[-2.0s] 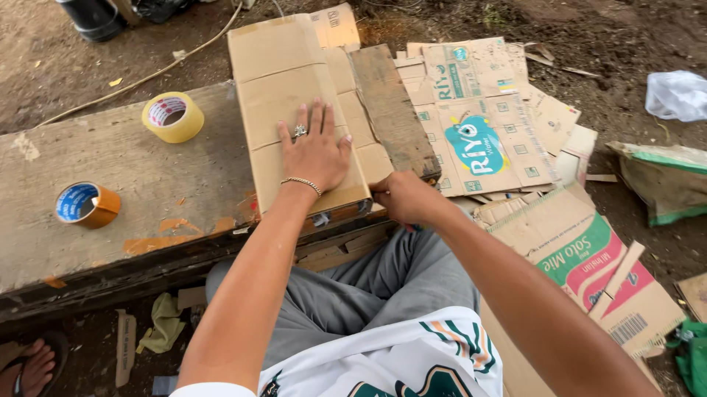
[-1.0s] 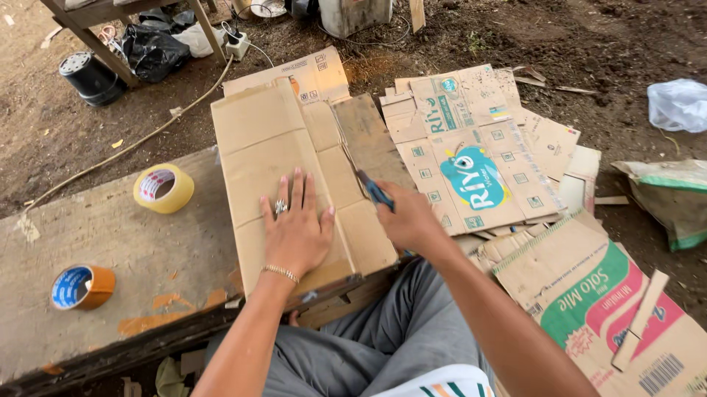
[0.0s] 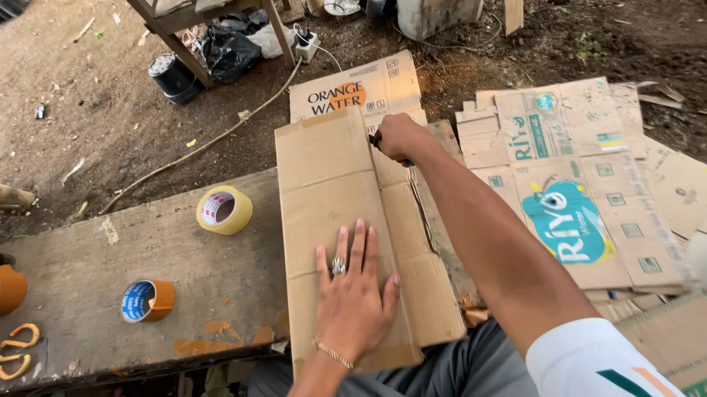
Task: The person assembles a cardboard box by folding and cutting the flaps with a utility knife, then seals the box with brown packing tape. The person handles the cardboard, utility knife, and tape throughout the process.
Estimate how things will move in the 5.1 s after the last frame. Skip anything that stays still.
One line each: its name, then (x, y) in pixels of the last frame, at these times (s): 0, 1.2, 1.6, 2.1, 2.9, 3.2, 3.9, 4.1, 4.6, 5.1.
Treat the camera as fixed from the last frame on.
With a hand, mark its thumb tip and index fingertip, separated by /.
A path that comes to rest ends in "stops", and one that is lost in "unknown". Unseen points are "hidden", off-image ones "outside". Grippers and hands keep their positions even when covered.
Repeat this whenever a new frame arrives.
long brown cardboard box: (345, 237) (345, 237) (345, 237) (345, 237) (338, 239) (345, 238) (350, 223) (341, 199) (340, 191) (349, 219)
blue utility knife: (389, 150) (443, 368) outside (253, 314) (213, 312) stops
left hand: (394, 277)/(366, 228) (396, 266)/(369, 222) (299, 240)/(317, 228) (254, 319)/(271, 320) (267, 310)/(292, 261) (258, 305)/(297, 265) (278, 171)/(287, 155) (265, 154)/(286, 136) (267, 165)/(286, 145) (299, 224)/(300, 200)
right hand: (389, 145)/(392, 151) (452, 392)/(439, 371) outside outside/(246, 373) (427, 273)/(404, 237) (450, 258)/(412, 237) (392, 131)/(381, 127) (393, 115)/(372, 108) (379, 129)/(369, 119) (371, 159)/(389, 176)

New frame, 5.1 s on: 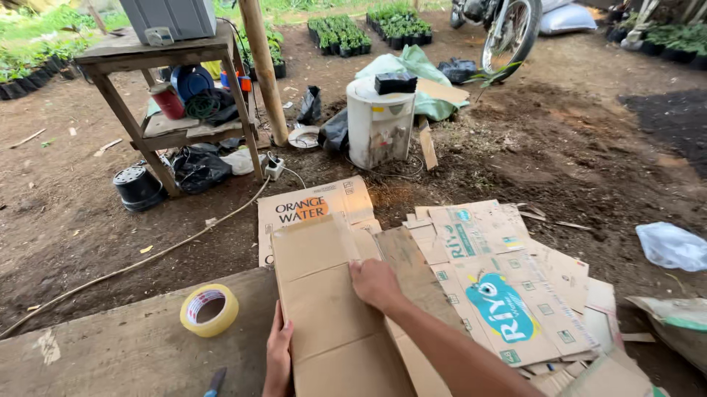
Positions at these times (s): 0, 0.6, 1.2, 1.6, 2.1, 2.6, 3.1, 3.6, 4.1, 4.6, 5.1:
long brown cardboard box: (334, 314) (335, 351) (346, 343) (351, 337) (382, 328) (391, 317) (398, 315) (383, 294) (382, 298) (391, 306) (380, 303)
left hand: (287, 321)/(284, 300) (272, 348)/(279, 324) (282, 337)/(308, 343) (298, 334)/(325, 325) (368, 322)/(364, 309) (387, 307)/(369, 291) (359, 354)/(382, 331) (481, 358)/(396, 287) (440, 328)/(386, 279) (456, 356)/(396, 296) (448, 366)/(389, 302)
right hand: (353, 259)/(365, 274) (358, 280)/(370, 298) (376, 280)/(387, 296) (391, 283)/(376, 303) (416, 285)/(427, 287) (414, 272)/(404, 279) (391, 288)/(390, 298) (389, 269)/(384, 271) (421, 313)/(374, 288) (504, 352)/(459, 344) (476, 357)/(435, 354)

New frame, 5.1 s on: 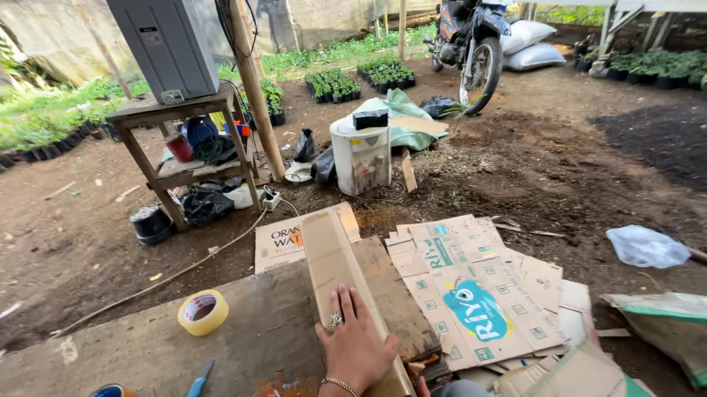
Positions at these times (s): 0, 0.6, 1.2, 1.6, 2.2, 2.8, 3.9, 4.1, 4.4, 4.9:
long brown cardboard box: (348, 298) (345, 291) (353, 325) (408, 337) (385, 340) (295, 326) (300, 314) stops
left hand: (397, 339)/(348, 290) (386, 344)/(344, 296) (394, 376)/(364, 314) outside/(389, 344) outside (255, 383)/(192, 299) (260, 379)/(240, 319) (262, 376)/(245, 319) (297, 378)/(254, 297) (308, 331)/(285, 274)
right hand: (444, 350)/(408, 352) (413, 337)/(379, 346) (429, 394)/(399, 396) outside (454, 374)/(431, 310) (390, 322)/(340, 289) (371, 312)/(354, 258) (318, 362)/(289, 283) (303, 358)/(286, 291) (320, 356)/(293, 290)

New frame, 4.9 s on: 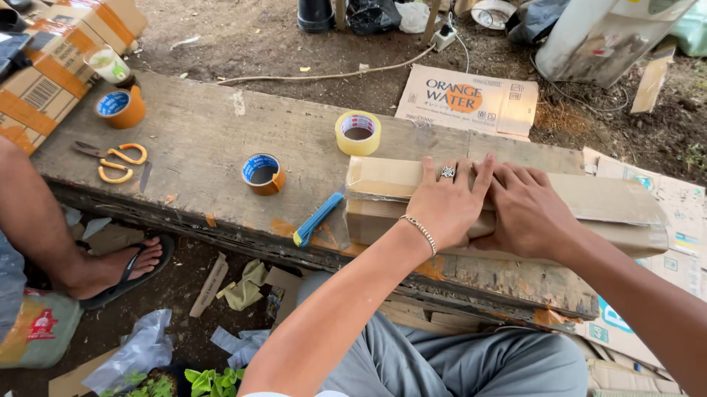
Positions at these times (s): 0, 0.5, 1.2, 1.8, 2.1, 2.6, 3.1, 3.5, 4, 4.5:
brown tape roll with blue core: (264, 174) (264, 175) (462, 113) (495, 109) (487, 110) (491, 106) (484, 113) (484, 127) (470, 136) (472, 129)
left hand: (474, 217)/(495, 146) (272, 196)/(263, 169) (482, 94)/(481, 93) (507, 138)/(505, 118) (502, 136)/(497, 118) (473, 111)/(472, 110) (457, 111)/(454, 115) (447, 109)/(450, 110) (417, 103)/(422, 105) (429, 98)/(427, 99)
right hand: (474, 248)/(479, 165) (470, 253)/(463, 167) (467, 256)/(462, 172) (550, 118)/(534, 116) (491, 139)/(487, 126) (511, 142)/(500, 123) (501, 140)/(498, 112) (494, 144)/(492, 122) (477, 151)/(480, 141) (488, 146)/(493, 137)

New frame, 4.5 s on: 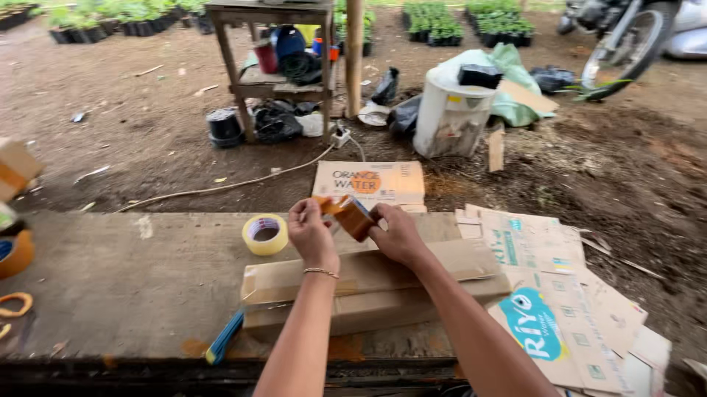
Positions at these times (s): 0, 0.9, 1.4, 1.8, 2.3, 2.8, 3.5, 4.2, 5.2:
brown tape roll with blue core: (355, 217) (370, 209) (368, 221) (369, 213) (369, 212) (365, 217) (355, 209) (368, 209) (358, 219)
left hand: (311, 200)/(311, 201) (347, 204)/(345, 197) (341, 207)/(342, 212) (338, 202)/(338, 202) (341, 214)/(328, 185) (334, 219)/(336, 213) (337, 206)/(330, 212) (342, 211)/(341, 210) (331, 213)/(334, 215)
right hand: (371, 229)/(373, 221) (390, 223)/(384, 216) (387, 226)/(381, 221) (389, 216)/(384, 218) (383, 219)/(382, 222) (384, 223)/(383, 228) (364, 221)/(368, 220) (382, 221)/(381, 216) (379, 224)/(377, 225)

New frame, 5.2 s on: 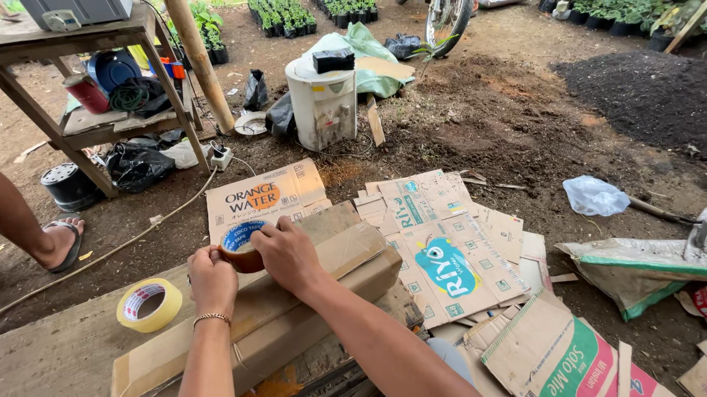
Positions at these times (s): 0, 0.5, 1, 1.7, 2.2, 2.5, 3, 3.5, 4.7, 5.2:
left hand: (215, 250)/(221, 251) (218, 239)/(228, 245) (220, 250)/(225, 255) (215, 260)/(222, 263) (220, 264)/(225, 268) (220, 261)/(228, 266) (236, 261)/(231, 273) (191, 241)/(227, 257) (250, 266)/(250, 256) (248, 270)/(251, 263)
right hand: (266, 244)/(264, 246) (268, 238)/(268, 241) (258, 243)/(264, 247) (250, 255)/(262, 254) (246, 261)/(261, 253) (252, 255)/(260, 252) (249, 257)/(255, 254) (269, 241)/(265, 241) (263, 242)/(260, 237) (260, 251)/(264, 244)

